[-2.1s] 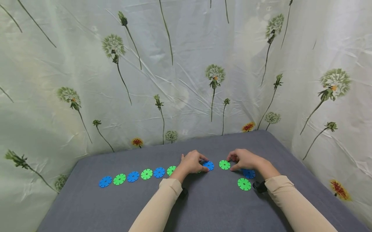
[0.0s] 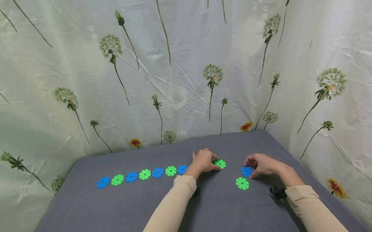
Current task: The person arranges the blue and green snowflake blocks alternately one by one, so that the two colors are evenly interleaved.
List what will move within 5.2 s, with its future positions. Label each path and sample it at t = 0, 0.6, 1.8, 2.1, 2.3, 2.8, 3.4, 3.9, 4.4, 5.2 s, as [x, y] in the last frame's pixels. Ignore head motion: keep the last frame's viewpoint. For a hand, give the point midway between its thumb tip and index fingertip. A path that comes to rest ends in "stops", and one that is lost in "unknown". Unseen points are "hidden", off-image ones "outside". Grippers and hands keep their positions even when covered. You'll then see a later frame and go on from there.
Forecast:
blue snowflake block: [247, 171] [247, 170] [237, 161] [234, 160] [234, 160] [233, 160] stops
left hand: [219, 166] [220, 165] [220, 165] [220, 165] [220, 165] [220, 165] [221, 163] [230, 164] stops
right hand: [247, 175] [246, 174] [235, 164] [232, 164] [232, 163] [231, 164] [232, 162] [240, 178] [240, 186] [241, 185]

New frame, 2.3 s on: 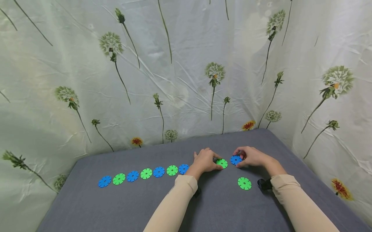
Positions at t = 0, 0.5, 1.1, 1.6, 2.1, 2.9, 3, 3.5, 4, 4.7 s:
green snowflake block: [244, 183] [244, 183] [244, 183] [244, 183] [245, 184] [246, 181] [247, 181] [251, 174] [250, 162] [246, 160]
left hand: [221, 164] [222, 165] [223, 163] [232, 163] stops
right hand: [234, 163] [233, 163] [234, 162] [243, 178] [242, 186] [243, 185] [244, 185] [247, 178] [246, 166] [243, 162]

